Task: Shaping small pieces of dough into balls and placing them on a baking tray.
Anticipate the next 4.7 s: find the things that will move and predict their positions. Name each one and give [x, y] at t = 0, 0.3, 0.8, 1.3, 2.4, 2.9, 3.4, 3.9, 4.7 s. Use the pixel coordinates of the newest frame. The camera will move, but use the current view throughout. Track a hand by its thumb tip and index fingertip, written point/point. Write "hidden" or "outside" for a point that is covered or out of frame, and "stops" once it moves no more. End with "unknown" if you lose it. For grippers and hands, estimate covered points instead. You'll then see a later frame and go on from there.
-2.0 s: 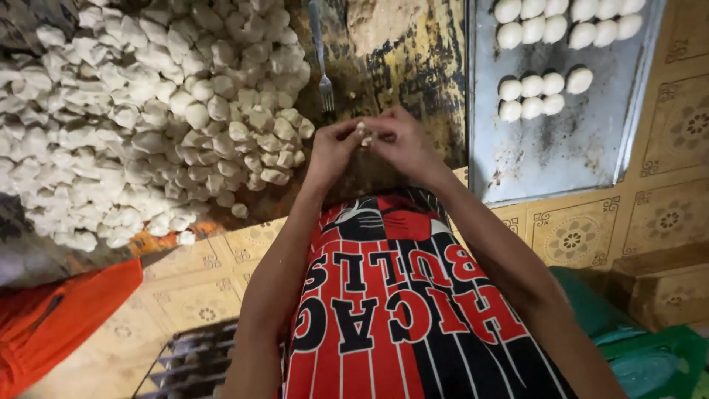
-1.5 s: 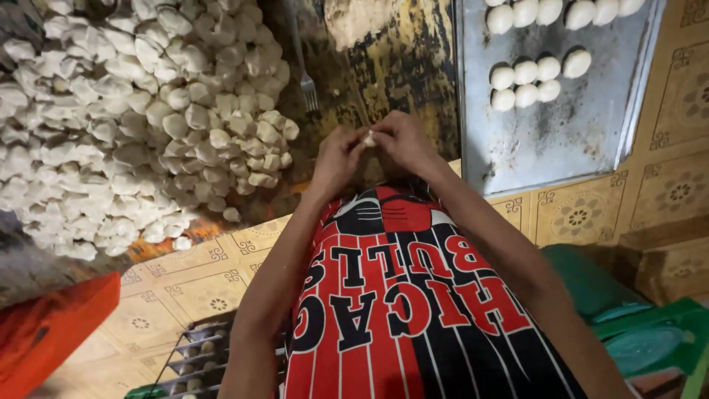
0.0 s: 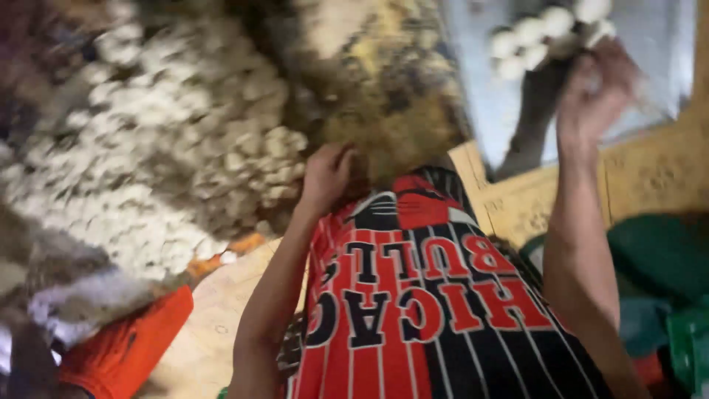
small white dough ball: hidden hidden [332, 178] [335, 139] [342, 127] [363, 134] [368, 134] [465, 88] [610, 4]
left hand: [347, 154]/[352, 145] [294, 151]/[291, 148] [336, 183]/[334, 170] [337, 143]/[332, 133] [345, 135]/[340, 119] [364, 136]/[365, 125] [383, 167]/[369, 131] [365, 131]/[366, 111] [237, 102]/[236, 103]
right hand: [583, 70]/[588, 47] [409, 125]/[401, 123] [313, 54]/[314, 39] [329, 61]/[338, 61] [345, 136]/[339, 123] [368, 137]/[362, 127] [375, 144]/[369, 134] [459, 102]/[463, 88] [447, 74]/[444, 65]

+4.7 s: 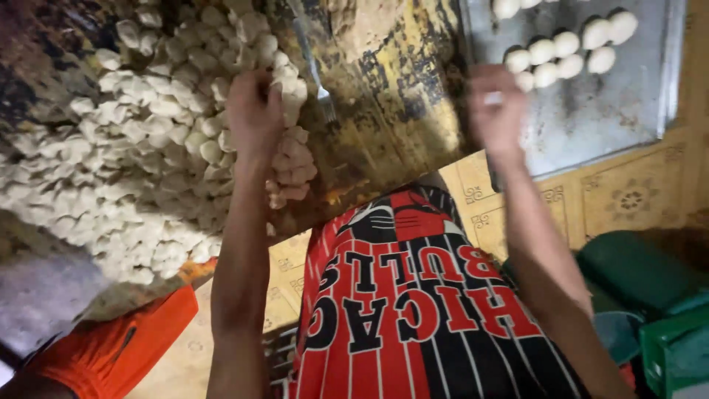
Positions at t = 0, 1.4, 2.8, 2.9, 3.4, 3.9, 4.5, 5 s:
small white dough ball: hidden [358, 126] [386, 139] [389, 134] [495, 96] [631, 46] [617, 58] [617, 58]
small white dough ball: hidden hidden hidden hidden hidden hidden [303, 162] [360, 158]
left hand: [274, 91]/[272, 92] [354, 130]/[351, 121] [399, 174]/[391, 135] [390, 171]/[386, 130] [413, 138]/[418, 124] [356, 148]/[358, 138] [303, 169]/[294, 157] [362, 160]/[362, 155]
right hand: [482, 78]/[479, 70] [371, 137]/[359, 126] [392, 145]/[389, 135] [395, 143]/[393, 134] [572, 85]/[578, 76] [630, 68]/[611, 63] [345, 61]/[347, 43] [352, 66]/[359, 66]

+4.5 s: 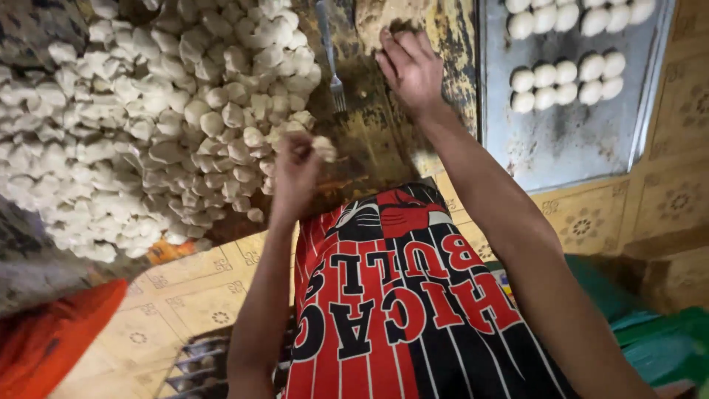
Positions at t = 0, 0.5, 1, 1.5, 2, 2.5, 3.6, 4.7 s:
small white dough ball: [322, 147] [370, 150] [378, 105] [376, 121] [386, 136] [396, 134] [638, 56] [637, 62]
left hand: [323, 154]/[314, 140] [378, 153]/[377, 148] [375, 112]/[374, 102] [386, 130]/[382, 113] [395, 138]/[398, 125] [412, 163]/[412, 132] [367, 117]/[373, 101] [366, 167]/[360, 157]
right hand: [378, 50]/[384, 33] [381, 58]/[388, 59] [386, 108]/[385, 101] [384, 129]/[378, 116] [402, 138]/[396, 129] [408, 145]/[409, 138] [640, 75]/[645, 66] [374, 62]/[379, 65]

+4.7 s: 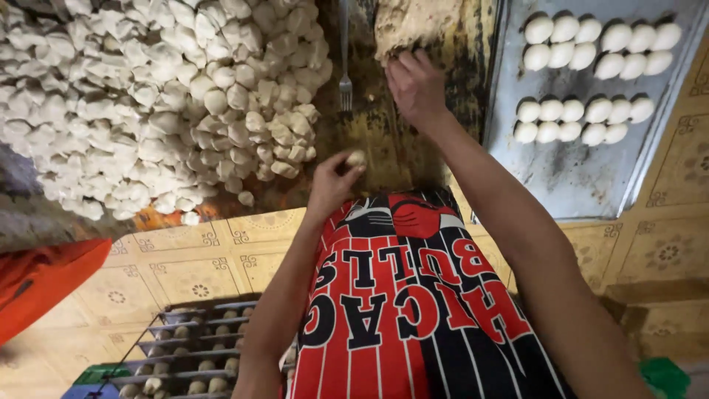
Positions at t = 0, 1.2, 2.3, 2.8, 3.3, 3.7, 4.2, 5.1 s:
small white dough ball: [356, 161] [381, 138] [397, 150] [517, 141] [638, 132] stops
small white dough ball: hidden hidden hidden hidden hidden hidden [359, 177] [389, 127]
left hand: [363, 168]/[359, 157] [382, 138]/[386, 125] [392, 125]/[399, 104] [434, 154]/[442, 148] [358, 91]/[362, 89] outside/[307, 2] [367, 181]/[366, 172] [392, 135]/[393, 121]
right hand: [387, 67]/[392, 71] [385, 152]/[382, 131] [398, 156]/[406, 145] [659, 145]/[654, 147] [620, 153]/[611, 146] [437, 116]/[433, 110] [405, 46]/[410, 48] [395, 134]/[393, 118]

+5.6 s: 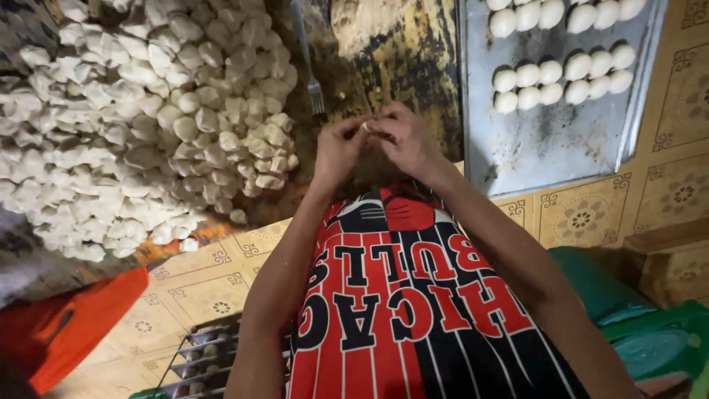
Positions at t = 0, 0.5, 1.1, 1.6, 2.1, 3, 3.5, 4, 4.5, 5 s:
small white dough ball: [367, 127] [377, 142] [381, 153] [487, 107] [511, 145] stops
small white dough ball: hidden hidden hidden hidden hidden [344, 142] [352, 116] [365, 132] [382, 141] [390, 141]
left hand: [367, 132]/[368, 117] [379, 143]/[383, 135] [376, 128]/[384, 103] [377, 176]/[378, 161] [285, 135]/[287, 134] [343, 150]/[341, 138] [347, 124]/[344, 111] [364, 138]/[365, 121] [383, 144]/[387, 132] [386, 175]/[384, 145]
right hand: [374, 133]/[370, 123] [385, 143]/[383, 137] [391, 155]/[398, 144] [479, 136]/[493, 117] [414, 130]/[403, 127] [351, 75]/[356, 85] [365, 152]/[350, 135] [367, 141]/[363, 123] [387, 144]/[385, 140] [389, 147]/[389, 141]

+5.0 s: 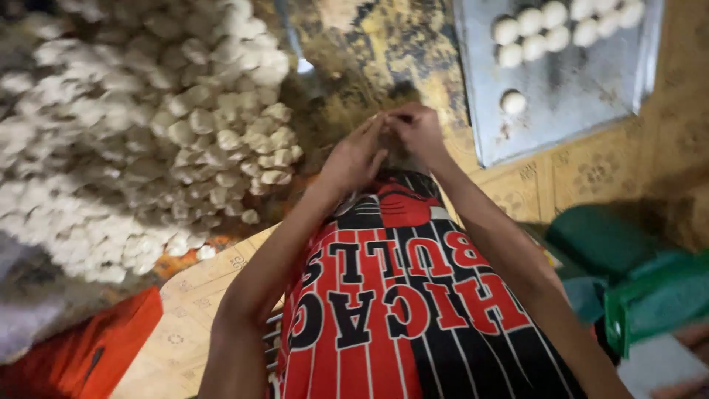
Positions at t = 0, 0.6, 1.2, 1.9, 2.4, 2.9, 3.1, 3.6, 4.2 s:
small white dough ball: [383, 116] [487, 119] [513, 125] stops
small white dough ball: hidden [380, 111] [356, 135] [340, 134] [337, 99] [351, 122] [358, 111] [378, 122] [385, 121]
left hand: [384, 151]/[377, 119] [374, 113]/[374, 100] [363, 142]/[360, 132] [343, 134]/[340, 129] [341, 104]/[337, 93] [359, 126]/[355, 112] [360, 118]/[356, 99] [383, 125]/[381, 112] [377, 135]/[373, 103]
right hand: [383, 122]/[382, 116] [493, 117]/[499, 109] [475, 117]/[473, 109] [334, 24]/[343, 27] [354, 134]/[347, 119] [360, 134]/[349, 115] [367, 119]/[357, 99] [386, 121]/[381, 119] [388, 124]/[387, 118]

